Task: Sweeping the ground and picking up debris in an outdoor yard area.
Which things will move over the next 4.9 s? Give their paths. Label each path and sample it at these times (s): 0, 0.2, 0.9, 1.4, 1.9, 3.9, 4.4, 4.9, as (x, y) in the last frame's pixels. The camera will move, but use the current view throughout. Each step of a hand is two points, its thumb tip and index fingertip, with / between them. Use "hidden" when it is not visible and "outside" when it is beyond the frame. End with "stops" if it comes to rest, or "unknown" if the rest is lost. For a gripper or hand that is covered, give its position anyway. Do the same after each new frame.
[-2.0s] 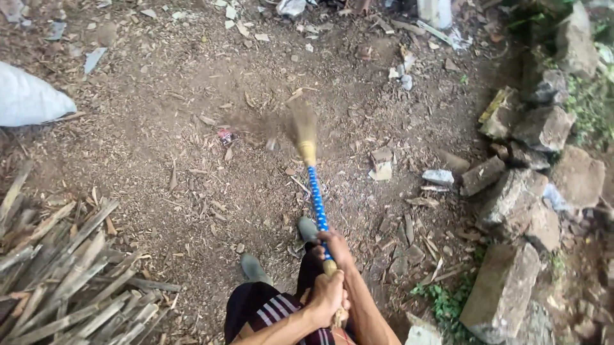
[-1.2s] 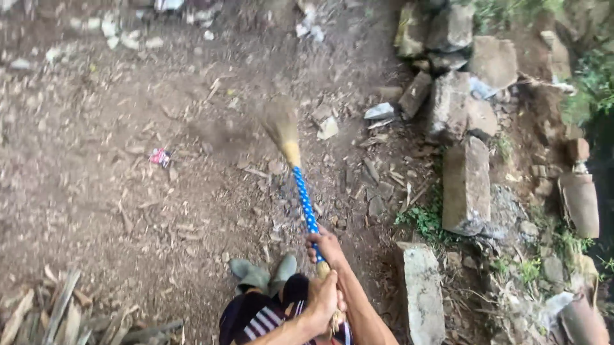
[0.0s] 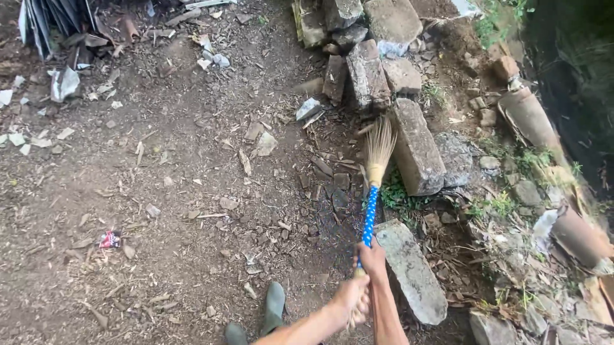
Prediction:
straw broom with blue polka-dot handle: (371, 206) (349, 208) (358, 227) (352, 242) (358, 215) (321, 174) (316, 166) (301, 189)
left hand: (366, 276)/(364, 289) (379, 302)/(382, 317) (365, 318)/(366, 337) (357, 320)/(357, 339) (362, 298)/(363, 319) (346, 240)/(352, 257) (336, 222)/(341, 237) (310, 250)/(317, 266)
right hand: (357, 246)/(358, 242) (354, 258)/(354, 249) (350, 281)/(351, 272) (344, 284)/(346, 279) (346, 262)/(348, 240) (333, 215)/(332, 207) (322, 201)/(321, 198) (307, 237)/(308, 223)

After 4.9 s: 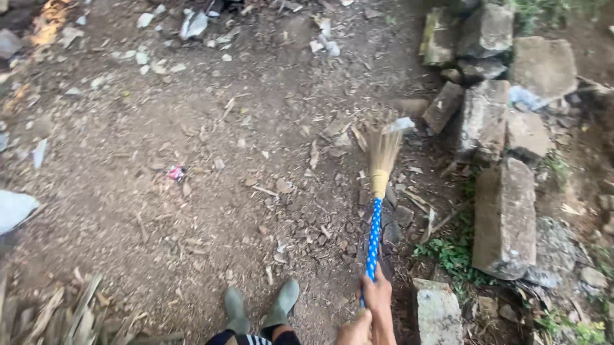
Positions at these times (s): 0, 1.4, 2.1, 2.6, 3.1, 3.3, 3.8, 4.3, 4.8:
straw broom with blue polka-dot handle: (375, 222) (280, 218) (219, 223) (158, 228) (228, 200) (195, 198) (274, 156) (249, 159) (324, 129)
left hand: (359, 290)/(361, 311) (277, 296)/(279, 311) (218, 305)/(219, 322) (182, 301)/(186, 319) (220, 259)/(222, 277) (212, 259)/(219, 277) (277, 235)/(282, 252) (274, 217)/(282, 233) (320, 198)/(320, 217)
right hand: (361, 274)/(366, 259) (269, 265)/(272, 257) (213, 273)/(220, 260) (161, 276)/(169, 259) (227, 233)/(226, 233) (208, 237)/(209, 236) (273, 209)/(278, 193) (260, 198)/(258, 192) (315, 172)/(316, 168)

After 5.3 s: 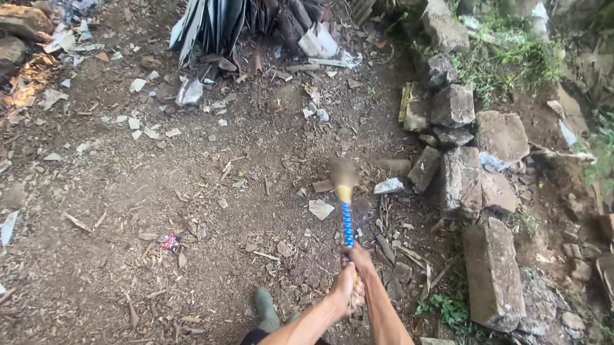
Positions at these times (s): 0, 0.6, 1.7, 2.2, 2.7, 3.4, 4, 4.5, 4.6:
straw broom with blue polka-dot handle: (346, 218) (379, 202) (399, 214) (346, 210) (375, 203) (396, 188) (441, 165) (420, 182) (427, 182)
left hand: (353, 264)/(358, 278) (378, 252)/(383, 269) (413, 249)/(420, 259) unknown
right hand: (343, 250)/(345, 247) (369, 237)/(369, 233) (393, 243)/(396, 242) (365, 243)/(367, 241) (384, 234)/(387, 232) (402, 218)/(399, 215) (436, 205)/(432, 200) (436, 224)/(425, 209) (433, 224)/(428, 210)

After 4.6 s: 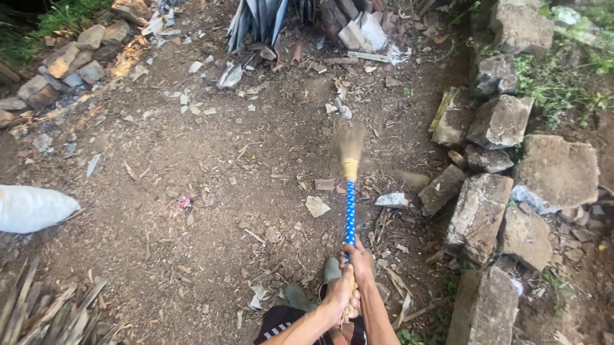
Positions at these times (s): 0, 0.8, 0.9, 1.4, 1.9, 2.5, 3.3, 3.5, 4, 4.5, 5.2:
straw broom with blue polka-dot handle: (350, 201) (311, 245) (311, 245) (288, 239) (257, 246) (239, 268) (265, 276) (279, 287) (278, 306) (254, 343) outside
left hand: (349, 265)/(355, 285) (303, 310)/(310, 331) (300, 308)/(306, 327) (294, 308)/(304, 329) (273, 290)/(281, 304) (243, 310)/(249, 325) (277, 336)/outside outside outside outside outside
right hand: (345, 246)/(354, 231) (302, 288)/(306, 280) (299, 289)/(304, 281) (289, 286)/(290, 275) (268, 273)/(271, 276) (247, 290)/(247, 291) (274, 309)/(274, 308) (274, 324)/(277, 319) (278, 344)/(280, 337) outside outside

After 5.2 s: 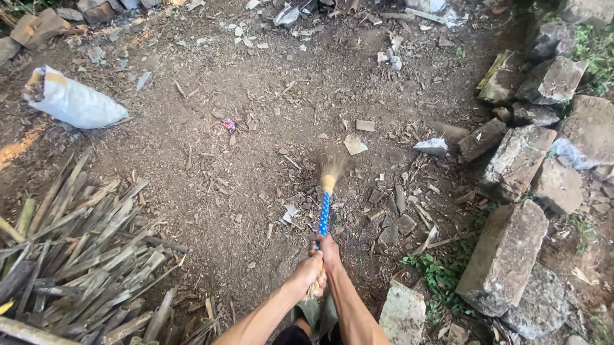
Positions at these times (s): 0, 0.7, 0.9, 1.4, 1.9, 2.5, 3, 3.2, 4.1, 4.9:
straw broom with blue polka-dot handle: (325, 209) (328, 238) (328, 230) (310, 271) (301, 288) (310, 302) outside (307, 333) outside outside
left hand: (320, 250)/(322, 269) (318, 286)/(320, 306) (318, 286)/(321, 308) (291, 325)/outside outside outside outside outside outside outside
right hand: (315, 236)/(317, 238) (315, 269)/(318, 265) (315, 266)/(317, 264) (295, 301)/(298, 297) (284, 332)/(289, 321) (291, 338)/(295, 332) outside outside outside outside

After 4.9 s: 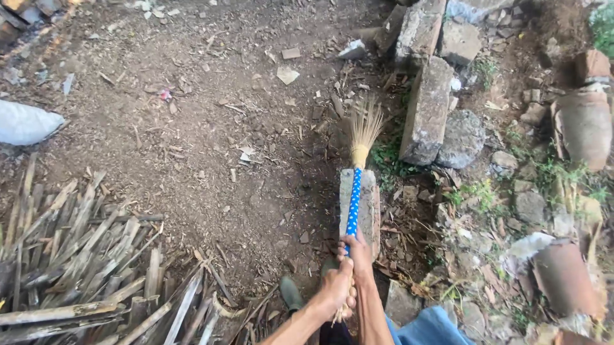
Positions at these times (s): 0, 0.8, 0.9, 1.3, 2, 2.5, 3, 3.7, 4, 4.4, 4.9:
straw broom with blue polka-dot handle: (356, 192) (379, 164) (388, 157) (370, 167) (376, 161) (368, 155) (359, 163) (308, 166) (288, 168) (236, 160) (241, 141)
left hand: (348, 258)/(351, 282) (381, 229)/(388, 251) (387, 225)/(392, 248) (384, 228)/(393, 247) (384, 221)/(392, 241) (378, 215)/(387, 234) (373, 217)/(382, 234) (319, 216)/(329, 236) (292, 214)/(300, 228) (248, 204)/(255, 216) (246, 176)/(253, 191)
right hand: (343, 237)/(347, 224) (374, 209)/(377, 194) (379, 206)/(380, 193) (373, 210)/(375, 195) (374, 205)/(375, 193) (367, 200)/(369, 194) (359, 201)/(364, 199) (314, 201)/(319, 205) (291, 201)/(297, 198) (250, 195)/(253, 191) (250, 170)/(252, 170)

